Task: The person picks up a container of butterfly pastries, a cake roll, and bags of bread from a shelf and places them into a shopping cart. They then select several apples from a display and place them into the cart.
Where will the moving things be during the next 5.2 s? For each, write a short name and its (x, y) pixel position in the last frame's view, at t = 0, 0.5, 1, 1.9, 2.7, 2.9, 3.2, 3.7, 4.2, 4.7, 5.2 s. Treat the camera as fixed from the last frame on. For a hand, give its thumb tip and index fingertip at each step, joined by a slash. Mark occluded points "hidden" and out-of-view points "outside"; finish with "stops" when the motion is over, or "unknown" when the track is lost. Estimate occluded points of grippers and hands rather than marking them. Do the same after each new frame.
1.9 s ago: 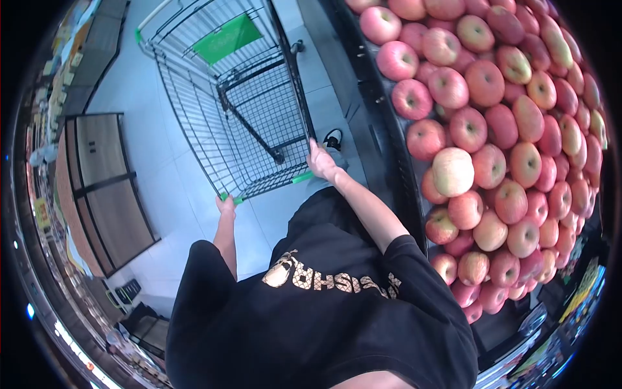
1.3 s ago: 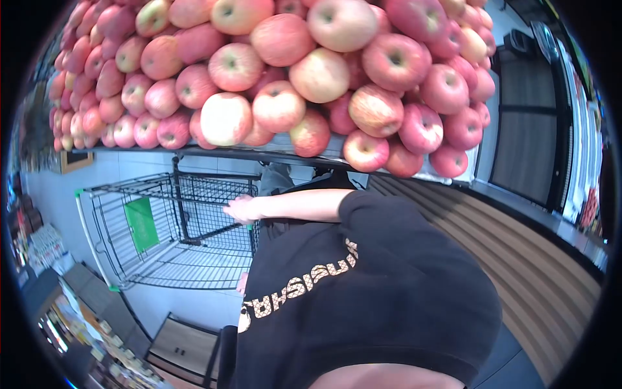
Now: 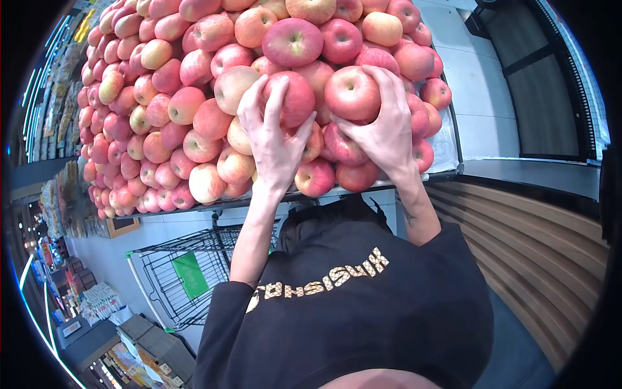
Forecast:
red apple: (289, 98) (280, 168) (284, 191) (281, 233) (242, 287) (238, 285) (247, 279) (238, 280) (233, 278) (225, 275) (225, 275)
salmon-red apple: (352, 94) (382, 149) (364, 172) (324, 226) (255, 278) (244, 282) (244, 257) (234, 259) (233, 264) (221, 260) (221, 260)
left hand: (315, 117)/(290, 76) (259, 192)/(246, 141) (236, 195)/(281, 155) (297, 250)/(265, 219) (245, 287)/(233, 283) (235, 284)/(233, 286) (241, 275)/(245, 281) (233, 275)/(235, 280) (229, 281)/(236, 281) (247, 272)/(249, 270) (266, 265)/(268, 260)
right hand: (341, 115)/(367, 67) (358, 183)/(384, 109) (399, 162)/(335, 150) (318, 247)/(303, 218) (257, 293)/(238, 272) (242, 296)/(234, 276) (243, 269)/(237, 253) (235, 269)/(229, 256) (229, 271)/(231, 259) (244, 286)/(242, 281) (269, 284)/(264, 278)

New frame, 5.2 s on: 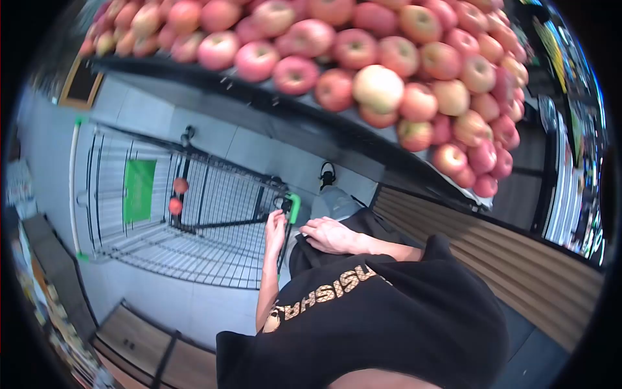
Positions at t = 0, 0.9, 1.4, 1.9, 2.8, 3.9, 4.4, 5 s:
pale yellow streaked apple: (378, 88) (378, 88) (378, 89) (369, 92) (370, 84) (368, 84) (370, 83) (387, 184)
pink and pale green apple: (476, 74) (476, 74) (476, 74) (476, 74) (477, 70) (490, 74) (538, 131) (449, 171)
left hand: (281, 216)/(282, 210) (418, 104)/(418, 79) (413, 104)/(395, 62) (401, 103)/(377, 66) (400, 87)/(358, 56) (388, 81)/(355, 61) (387, 85)/(355, 58) (352, 174)/(385, 143)
right hand: (312, 240)/(305, 231) (492, 145)/(501, 138) (496, 139)/(506, 130) (497, 138)/(507, 127) (474, 81)/(498, 56) (486, 78)/(507, 63) (553, 142)/(541, 122) (462, 147)/(420, 164)

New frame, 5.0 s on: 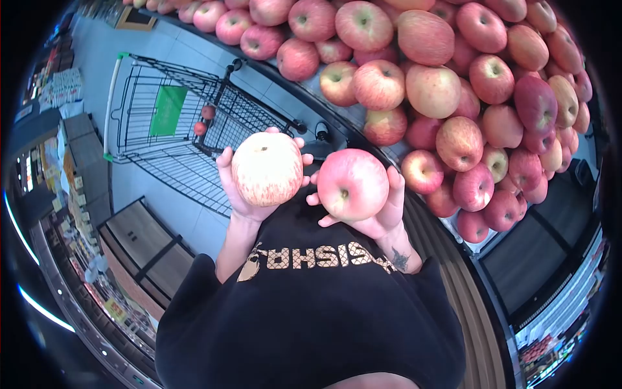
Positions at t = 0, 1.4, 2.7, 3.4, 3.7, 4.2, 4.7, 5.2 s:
wire shopping cart with green trim: (194, 126) (194, 126) (194, 126) (166, 145) (174, 136) (156, 110) (83, 45) (83, 45)
pale yellow streaked apple: (266, 168) (195, 140) (186, 140) (186, 140) (186, 140) (186, 140) hidden hidden
pink and pale green apple: (352, 184) (203, 107) (196, 95) (196, 95) (196, 95) (196, 95) (196, 95) hidden
left hand: (216, 151)/(274, 127) (200, 135)/(188, 139) (231, 152)/(227, 143) (255, 173)/(256, 161) (243, 168)/(245, 155) (237, 144)/(232, 145) (206, 86)/(220, 87) outside
right hand: (397, 161)/(321, 160) (212, 109)/(203, 100) (251, 170)/(242, 156) (290, 189)/(287, 172) (308, 184)/(307, 165) (312, 151)/(302, 129) (313, 32)/(323, 16) (310, 38)/(321, 24)

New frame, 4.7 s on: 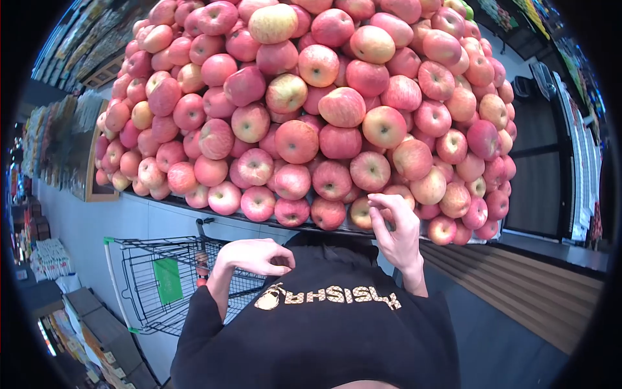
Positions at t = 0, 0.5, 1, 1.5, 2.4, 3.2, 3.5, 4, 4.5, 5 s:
yellow apple with red streaks: (273, 23) (273, 23) (274, 23) (273, 23) (251, 12) (271, 107) (269, 111) (288, 164) (325, 192) (343, 230)
pinkish-red apple: (441, 47) (441, 47) (441, 47) (441, 47) (441, 47) (441, 45) (466, 43) (412, 205) (401, 213) (403, 248)
left hand: (289, 270)/(292, 264) (295, 131)/(300, 108) (288, 41)/(265, 6) (287, 39)/(256, 8) (281, 20)/outside (285, 118)/(258, 84) (281, 121)/(255, 89) (292, 197)/(294, 132) (310, 200)/(345, 181) (359, 264)/(344, 206)
right hand: (372, 211)/(374, 198) (367, 213)/(369, 200) (365, 211)/(367, 200) (369, 208)/(371, 197) (372, 202)/(373, 189) (427, 48)/(457, 36) (453, 41)/(483, 40) (388, 228)/(439, 171) (441, 219)/(386, 190) (380, 266)/(427, 236)

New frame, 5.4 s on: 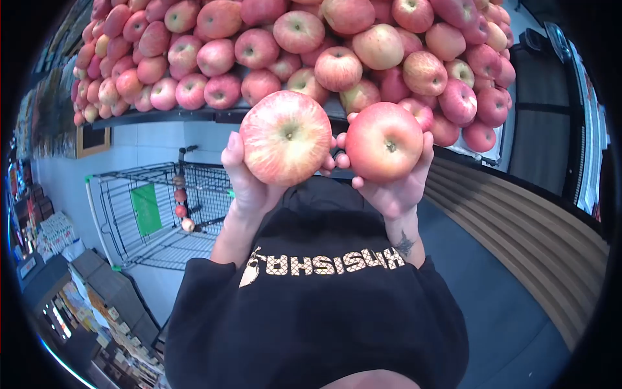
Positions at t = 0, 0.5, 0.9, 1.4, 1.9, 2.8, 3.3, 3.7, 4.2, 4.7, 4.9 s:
yellow apple with red streaks: (286, 137) (237, 206) (188, 240) (187, 218) (186, 214) stops
pinkish-red apple: (384, 142) (281, 181) (189, 232) (185, 194) (187, 203) stops
left hand: (206, 127)/(307, 109) (263, 214)/(207, 198) (187, 236)/(183, 241) (192, 216)/(179, 219) (189, 214)/(179, 215) (209, 215)/(201, 214) (192, 191)/(190, 188) (179, 86)/(177, 77) (170, 5)/outside outside outside
right hand: (434, 129)/(351, 112) (276, 206)/(260, 164) (188, 249)/(177, 226) (183, 207)/(181, 188) (187, 207)/(177, 203) (199, 227)/(195, 220) (231, 187)/(227, 175) (252, 133)/(249, 122) (228, 80)/(229, 72) (220, 71)/(223, 64) (223, 71)/(225, 63)

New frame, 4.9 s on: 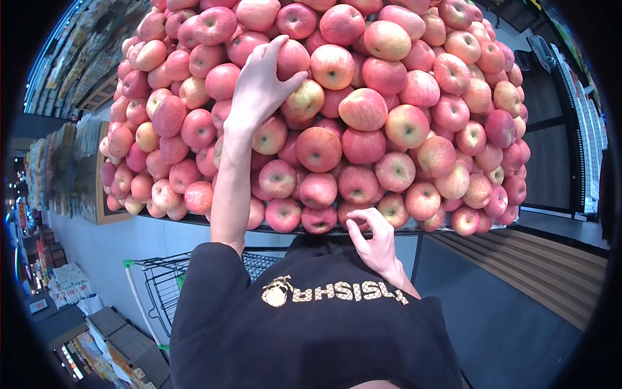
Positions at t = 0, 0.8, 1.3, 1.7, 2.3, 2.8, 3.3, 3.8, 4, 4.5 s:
large pink apple with yellow patch: (290, 60) (264, 50) (334, 177) (320, 183) (260, 174) (255, 173) (285, 177) (295, 197) (294, 186) (289, 237)
deep pink-red apple: (247, 96) (247, 96) (247, 96) (247, 96) (247, 96) (266, 84) (346, 174) (352, 200) (356, 199) (358, 207)
left hand: (305, 73)/(285, 36) (297, 71)/(260, 31) (302, 166)/(327, 149) (304, 194)/(325, 157) (256, 186)/(231, 160) (200, 190)/(224, 160) (263, 214)/(208, 168) (220, 221)/(236, 184) (210, 204)/(257, 192) (262, 229)/(293, 199)
right hand: (351, 222)/(352, 215) (353, 218)/(357, 207) (332, 208)/(367, 155) (321, 215)/(346, 161) (274, 150)/(267, 103) (236, 112)/(245, 72) (327, 192)/(323, 154) (346, 217)/(324, 186) (356, 206)/(327, 186) (325, 240)/(355, 183)

